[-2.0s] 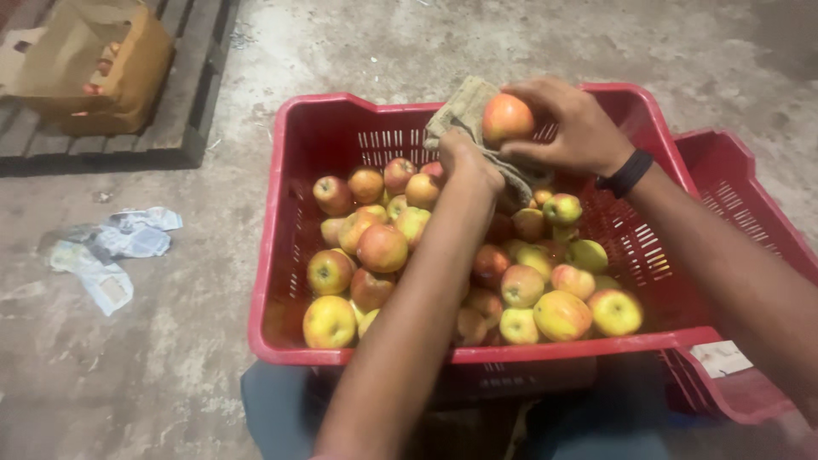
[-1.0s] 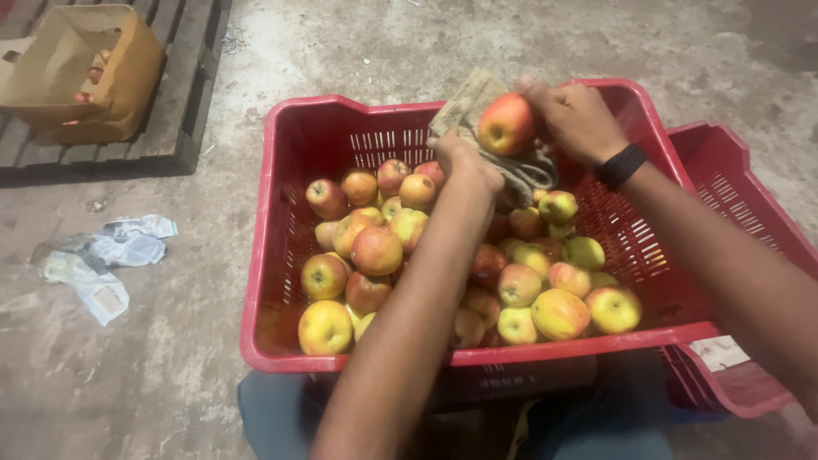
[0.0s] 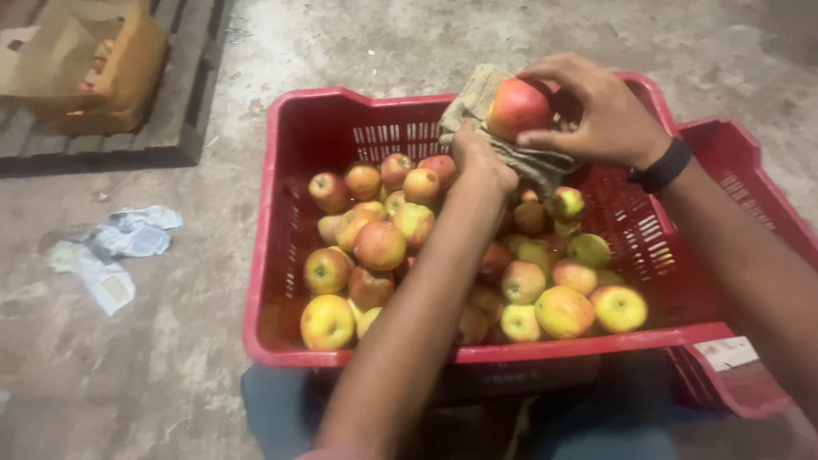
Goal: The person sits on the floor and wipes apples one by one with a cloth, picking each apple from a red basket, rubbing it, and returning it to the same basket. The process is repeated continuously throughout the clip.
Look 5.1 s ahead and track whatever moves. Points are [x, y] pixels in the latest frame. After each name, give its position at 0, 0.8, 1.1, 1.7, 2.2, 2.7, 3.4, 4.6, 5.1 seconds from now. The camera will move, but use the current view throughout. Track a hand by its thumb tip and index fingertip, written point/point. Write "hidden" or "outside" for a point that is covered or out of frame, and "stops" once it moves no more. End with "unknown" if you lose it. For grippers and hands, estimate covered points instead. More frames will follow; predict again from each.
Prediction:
beige wiping cloth: [492, 128] [488, 118] [494, 127] [496, 101] [482, 109] [478, 109] [479, 109] [488, 111] [490, 116]
left hand: [465, 119]/[496, 106] [461, 116]/[489, 111] [464, 118]/[493, 109] [459, 99]/[495, 92] [451, 110]/[483, 105] [448, 116]/[485, 104] [449, 114]/[484, 95] [455, 111]/[495, 101] [459, 111]/[491, 98]
right hand: [525, 135]/[527, 81] [514, 136]/[521, 80] [533, 95]/[538, 87] [528, 111]/[516, 101] [512, 141]/[513, 80] [502, 144]/[506, 74] [505, 148]/[506, 81] [532, 95]/[526, 74] [526, 148]/[526, 78]

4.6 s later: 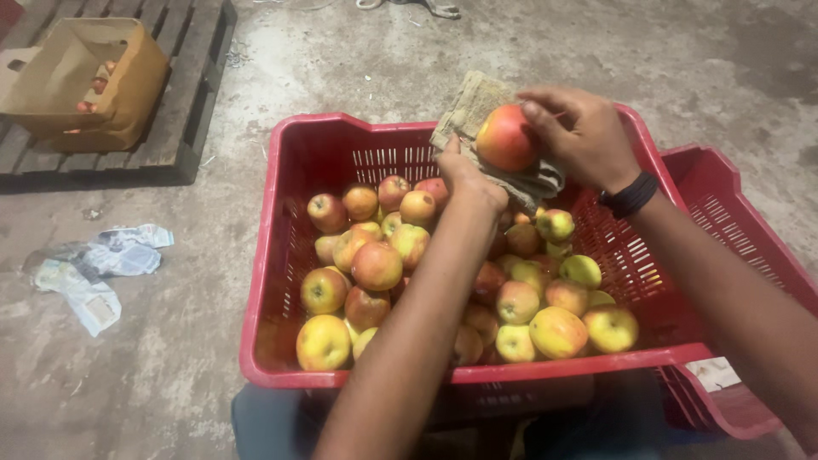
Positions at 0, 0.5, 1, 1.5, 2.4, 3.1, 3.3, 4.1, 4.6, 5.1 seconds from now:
beige wiping cloth: [486, 130] [488, 136] [494, 142] [501, 166] [504, 148] [476, 113] [487, 114] [470, 136] [466, 149] [481, 178]
large red-orange apple: [507, 138] [515, 136] [525, 146] [513, 153] [775, 190] hidden hidden hidden hidden hidden
small green and red apple: [555, 225] [555, 225] [555, 225] [555, 225] [555, 225] [555, 225] [555, 225] [536, 205] [502, 138] [498, 159]
left hand: [454, 130]/[492, 121] [458, 130]/[488, 118] [462, 134]/[492, 122] [471, 142]/[504, 132] [473, 120]/[490, 117] [448, 104]/[466, 99] [443, 100]/[470, 91] [404, 108]/[448, 99] [447, 133]/[472, 134] [456, 148]/[485, 152]
right hand: [527, 116]/[522, 97] [522, 166]/[521, 101] [517, 165]/[517, 111] [510, 164]/[507, 109] [743, 200]/[801, 193] [711, 273]/[726, 265] [705, 198]/[710, 185] [540, 220]/[538, 197] [502, 164]/[520, 109] [510, 133]/[512, 121]

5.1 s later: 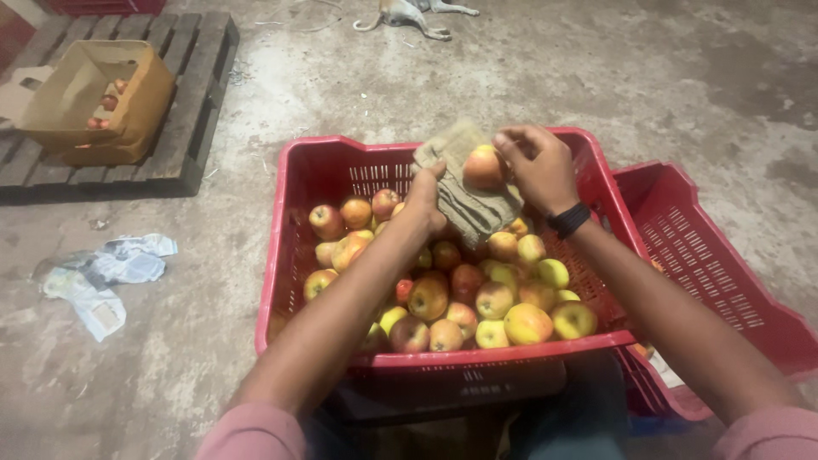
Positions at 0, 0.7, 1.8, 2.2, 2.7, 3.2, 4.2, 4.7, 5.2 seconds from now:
beige wiping cloth: [469, 185] [472, 186] [464, 167] [469, 169] [471, 172] [483, 183] [490, 203] [478, 173] [472, 163]
small green and red apple: [483, 167] [475, 167] [509, 156] [474, 172] [479, 173] [490, 159] [496, 190] [501, 148] [479, 180]
left hand: [446, 158]/[473, 161] [444, 153]/[473, 158] [432, 152]/[462, 157] [445, 156]/[479, 158] [444, 155]/[473, 155] [453, 159]/[476, 157] [471, 172]/[489, 175] [453, 155]/[475, 155] [449, 158]/[475, 158]
right hand: [493, 145]/[495, 134] [484, 173]/[483, 142] [488, 175]/[500, 122] [471, 198]/[471, 142] [485, 186]/[478, 137] [488, 183]/[488, 125] [510, 196]/[494, 163] [504, 171]/[505, 118] [498, 196]/[482, 154]

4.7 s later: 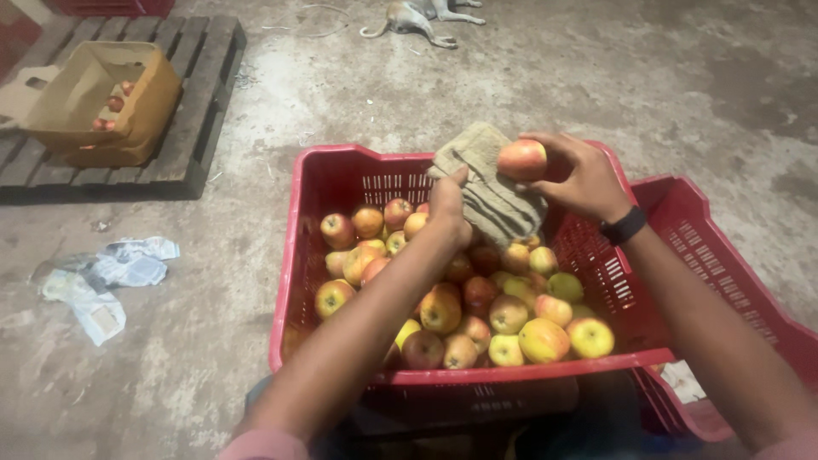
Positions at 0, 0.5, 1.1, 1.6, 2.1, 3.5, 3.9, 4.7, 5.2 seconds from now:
beige wiping cloth: [492, 184] [486, 174] [497, 198] [498, 195] [497, 199] [501, 199] [498, 191] [495, 202] [490, 189]
small green and red apple: [521, 161] [499, 193] [510, 167] [523, 154] [519, 164] [526, 166] [510, 155] [506, 175] [510, 175]
left hand: [468, 166]/[489, 166] [464, 169]/[489, 169] [476, 174]/[498, 177] [476, 175]/[494, 177] [478, 176]/[497, 180] [483, 179]/[501, 182] [477, 170]/[500, 174] [478, 174]/[500, 178] [473, 168]/[497, 176]
right hand: [524, 184]/[527, 131] [519, 209]/[503, 166] [507, 196]/[513, 138] [511, 187]/[516, 136] [515, 185]/[517, 141] [513, 185]/[516, 145] [511, 185]/[528, 142] [507, 196]/[503, 146] [510, 196]/[511, 155]

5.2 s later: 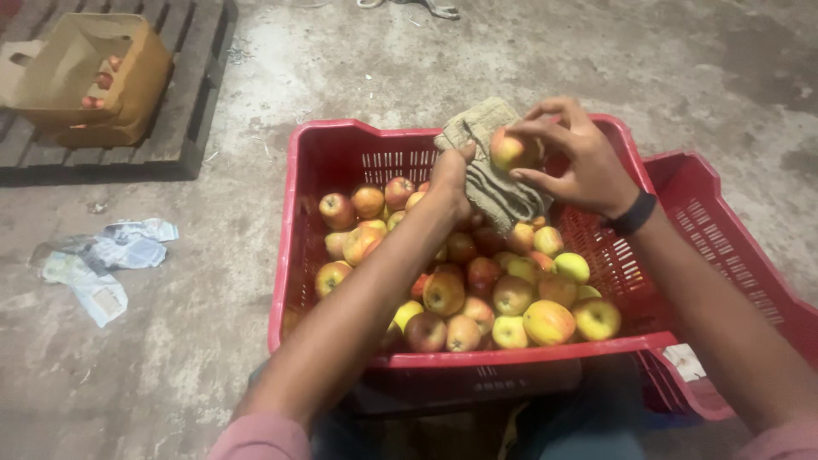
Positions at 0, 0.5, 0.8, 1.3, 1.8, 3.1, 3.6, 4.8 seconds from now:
beige wiping cloth: [493, 166] [499, 173] [497, 174] [499, 179] [502, 181] [502, 174] [499, 171] [498, 183]
small green and red apple: [514, 149] [511, 154] [505, 156] [501, 161] [506, 155] [528, 138] [525, 131] [506, 167]
right hand: [514, 172]/[515, 128] [521, 186]/[509, 140] [520, 185]/[503, 134] [509, 183]/[496, 136] [511, 178]/[503, 136] [513, 170]/[538, 111] [522, 150]/[527, 104] [510, 190]/[501, 137]

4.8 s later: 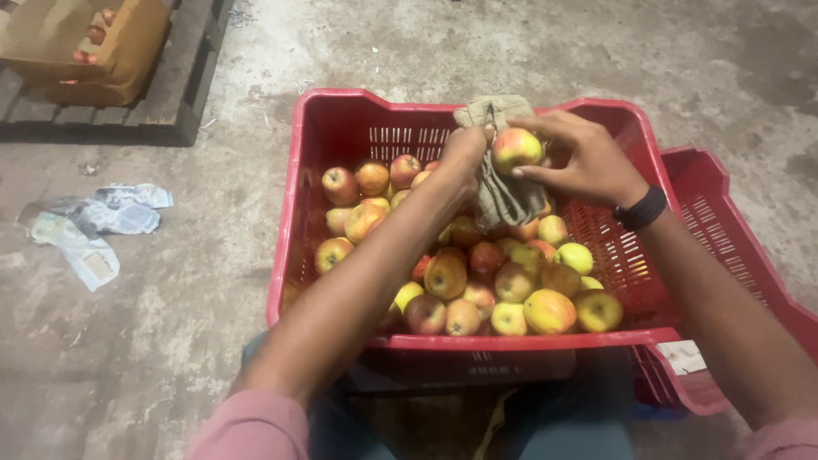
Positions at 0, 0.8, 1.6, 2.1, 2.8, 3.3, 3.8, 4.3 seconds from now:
beige wiping cloth: [504, 169] [514, 158] [517, 162] [518, 163] [516, 174] [510, 140] [492, 131] [480, 108]
small green and red apple: [516, 151] [528, 132] [536, 122] [543, 124] [531, 137] [745, 90] hidden hidden
left hand: [491, 124]/[504, 132] [499, 128]/[518, 139] [496, 132]/[509, 139] [496, 135]/[512, 140] [502, 142]/[516, 144] [487, 115]/[503, 119] [484, 97]/[491, 108] [490, 98]/[477, 101]
right hand: [518, 175]/[514, 119] [529, 161]/[534, 106] [537, 150]/[556, 116] [532, 150]/[541, 100] [525, 166]/[546, 111] [714, 122]/[756, 94] [770, 191]/[774, 185] [512, 279]/[508, 255]

